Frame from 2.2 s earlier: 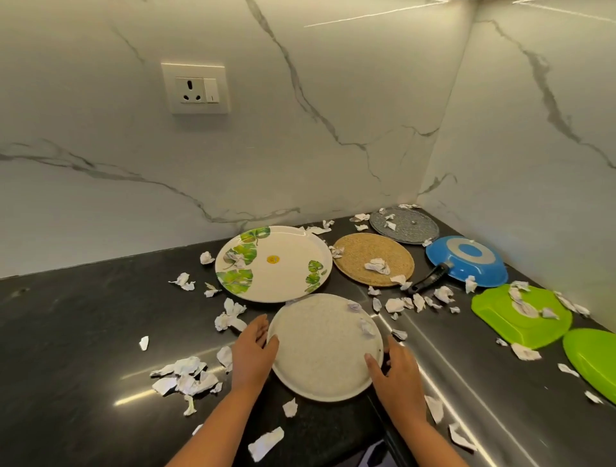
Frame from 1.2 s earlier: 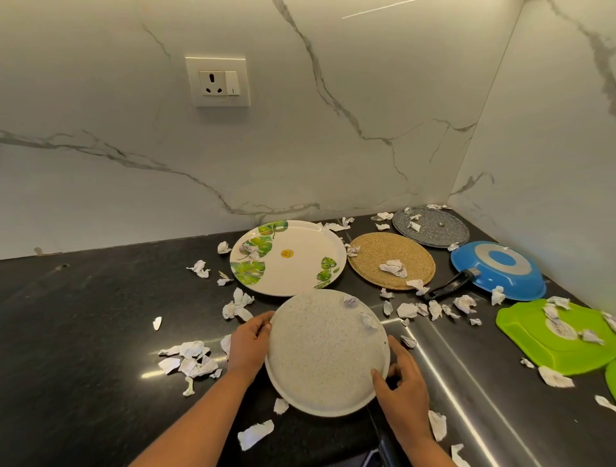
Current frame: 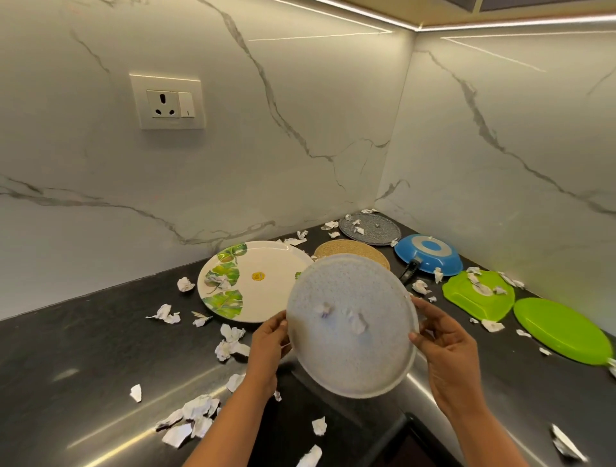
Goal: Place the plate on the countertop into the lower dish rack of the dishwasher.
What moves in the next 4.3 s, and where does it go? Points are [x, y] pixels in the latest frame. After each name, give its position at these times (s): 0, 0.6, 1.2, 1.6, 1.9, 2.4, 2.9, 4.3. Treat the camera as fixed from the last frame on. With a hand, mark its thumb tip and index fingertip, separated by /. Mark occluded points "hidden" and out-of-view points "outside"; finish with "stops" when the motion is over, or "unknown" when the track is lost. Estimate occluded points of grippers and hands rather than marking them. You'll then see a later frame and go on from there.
off-white round plate: [352, 325] [381, 324] [525, 423] outside outside hidden hidden hidden
left hand: [284, 324]/[292, 312] [315, 305]/[320, 297] [431, 358]/[437, 351] outside outside unknown
right hand: [407, 337]/[411, 302] [444, 362]/[456, 333] outside outside unknown

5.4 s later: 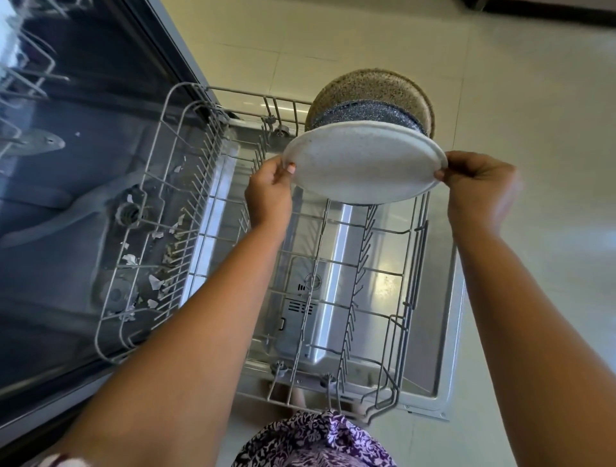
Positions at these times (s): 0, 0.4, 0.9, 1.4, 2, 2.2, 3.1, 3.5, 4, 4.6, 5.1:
off-white round plate: [365, 163] [355, 172] [357, 189] stops
left hand: [287, 166]/[287, 156] [296, 173]/[295, 171] [305, 212]/[291, 187] [273, 268]/[278, 252] unknown
right hand: [439, 173]/[442, 146] [429, 184]/[421, 167] [408, 210]/[418, 195] [348, 271]/[366, 241] unknown

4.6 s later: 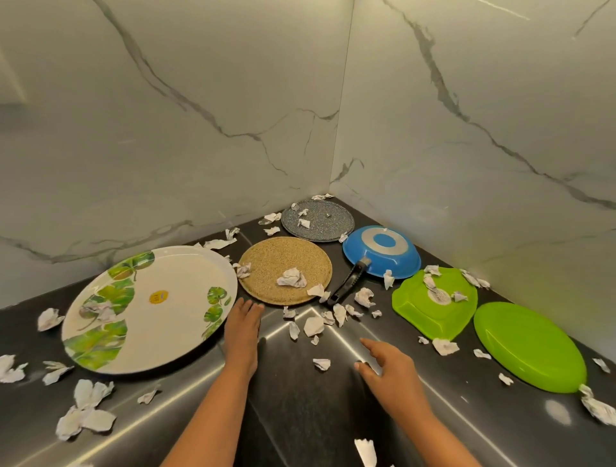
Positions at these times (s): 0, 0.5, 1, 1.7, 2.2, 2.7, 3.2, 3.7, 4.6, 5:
tan speckled plate: [285, 271] [286, 269] [279, 260] [324, 289] [366, 364] outside hidden hidden hidden hidden
left hand: [260, 308]/[243, 301] [256, 301]/[247, 291] [260, 297]/[247, 280] [266, 298]/[267, 290] [287, 352]/[296, 349] outside unknown
right hand: [356, 361]/[359, 333] [317, 265]/[332, 258] [316, 267]/[319, 265] [371, 325]/[366, 315] [445, 435]/[436, 418] outside unknown

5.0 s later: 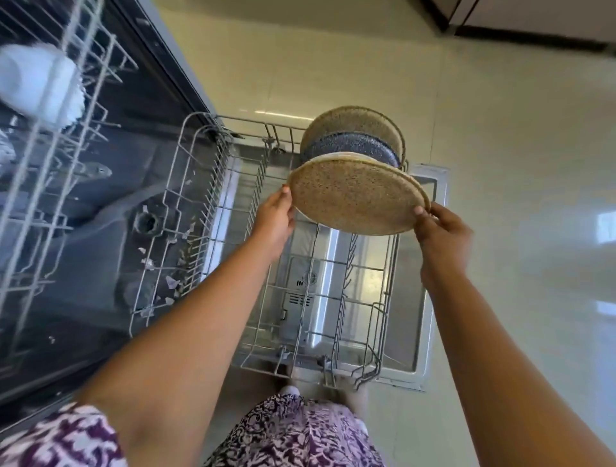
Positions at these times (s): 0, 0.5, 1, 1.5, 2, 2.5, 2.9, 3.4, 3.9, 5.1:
tan speckled plate: [358, 195] [344, 202] [339, 208] [340, 215] [340, 215] [340, 215] hidden hidden hidden hidden
left hand: [288, 194]/[297, 187] [287, 198]/[289, 197] [286, 208]/[290, 210] [279, 258]/[286, 254] [94, 415]/[99, 403] unknown
right hand: [415, 208]/[418, 199] [391, 210]/[396, 199] [376, 218]/[385, 209] [345, 264]/[354, 249] [297, 360]/[303, 302] unknown

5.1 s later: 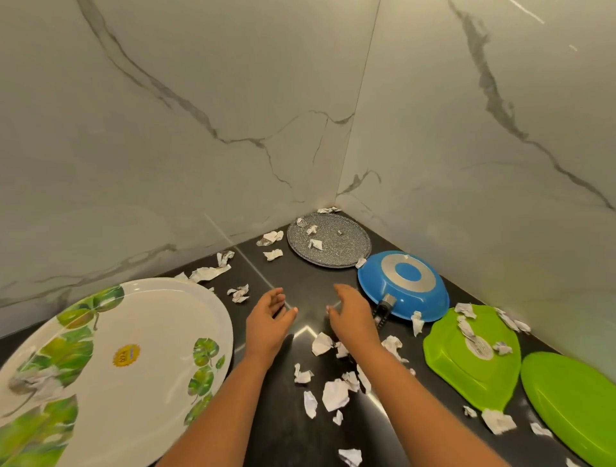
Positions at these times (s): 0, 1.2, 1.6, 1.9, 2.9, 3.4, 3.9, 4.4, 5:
gray speckled plate: [329, 240] [317, 306] [351, 368] [438, 394] outside hidden hidden hidden hidden
left hand: [295, 310]/[283, 291] [280, 317]/[282, 309] [296, 391]/[301, 380] [355, 416]/[372, 420] outside unknown
right hand: [330, 300]/[337, 276] [338, 340]/[339, 346] [428, 408]/[425, 400] outside unknown

